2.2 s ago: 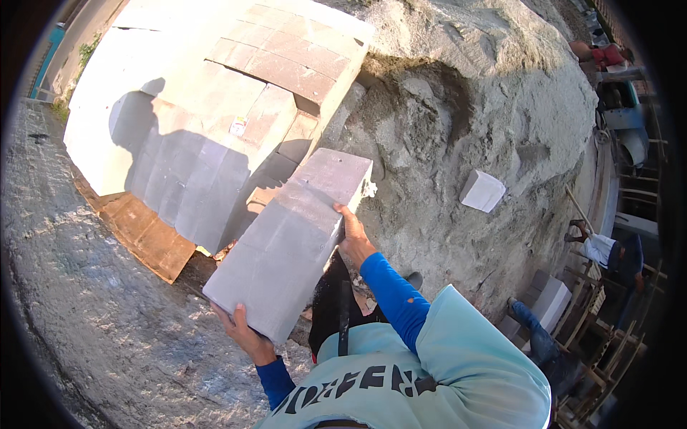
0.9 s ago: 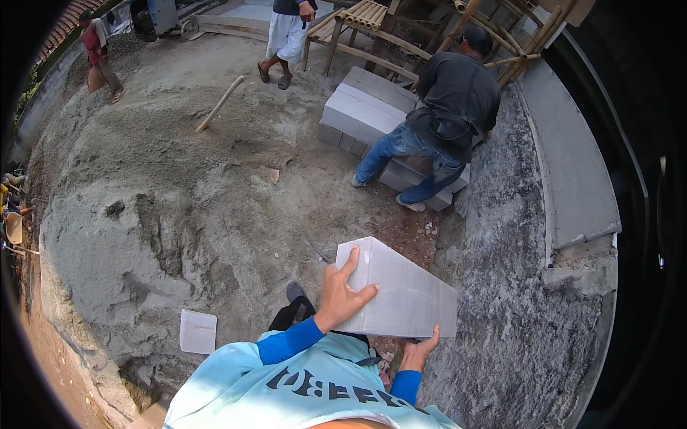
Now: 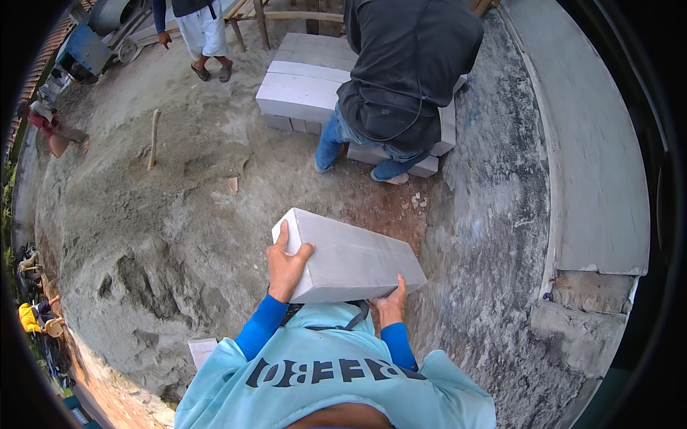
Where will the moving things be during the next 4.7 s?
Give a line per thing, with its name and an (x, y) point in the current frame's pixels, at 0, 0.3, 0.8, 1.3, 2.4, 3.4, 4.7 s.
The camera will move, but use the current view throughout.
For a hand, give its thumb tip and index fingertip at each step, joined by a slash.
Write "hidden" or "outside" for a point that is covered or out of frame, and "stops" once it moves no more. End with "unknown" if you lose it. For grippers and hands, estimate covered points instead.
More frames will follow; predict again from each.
light grey concrete block: (349, 260) (340, 251) (334, 253) (345, 234) (341, 237) (363, 206) hidden
left hand: (310, 246)/(287, 225) (294, 242)/(272, 225) (277, 238)/(262, 226) (285, 235)/(271, 227) (284, 245)/(266, 243) (327, 202)/(314, 223) outside
right hand: (400, 273)/(388, 271) (395, 259)/(383, 258) (393, 251)/(388, 253) (387, 221)/(379, 227) (388, 206)/(381, 211) (405, 151)/(403, 155) (243, 373)/(243, 366)

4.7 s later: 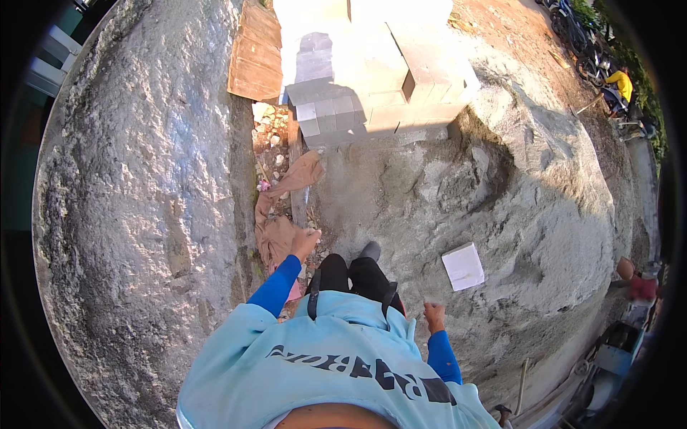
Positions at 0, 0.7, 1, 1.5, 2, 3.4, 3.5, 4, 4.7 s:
light grey concrete block: (349, 122) (336, 81) (343, 84) (350, 97) (344, 87) outside outside outside outside
left hand: (319, 234)/(317, 240) (266, 87)/(271, 96) (275, 94)/(280, 100) (290, 101)/(300, 104) (276, 105)/(286, 112) outside outside outside outside
right hand: (425, 305)/(425, 309) (365, 154)/(374, 165) (349, 100)/(357, 118) (370, 76)/(383, 95) (358, 82)/(383, 97) outside/(310, 422) outside/(307, 421) outside outside

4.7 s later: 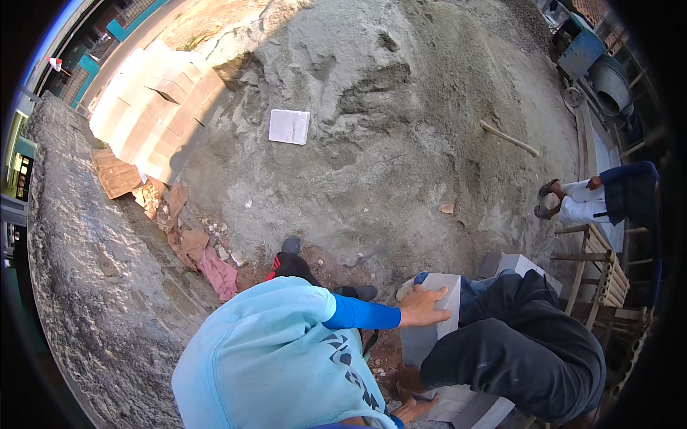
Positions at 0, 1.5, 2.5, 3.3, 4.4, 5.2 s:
light grey concrete block: (129, 121) (129, 121) (130, 121) (124, 129) (188, 166) (365, 267)
left hand: (446, 317)/(444, 290) (137, 188)/(143, 195) (128, 169)/(135, 172) (120, 170)/(124, 172) (204, 142)/(231, 140) (379, 233)/(388, 221)
right hand: (439, 389)/(430, 387) (187, 120)/(194, 121) (150, 118)/(161, 112) (156, 117)/(165, 120) (246, 315)/(265, 314) (329, 373)/(333, 366)

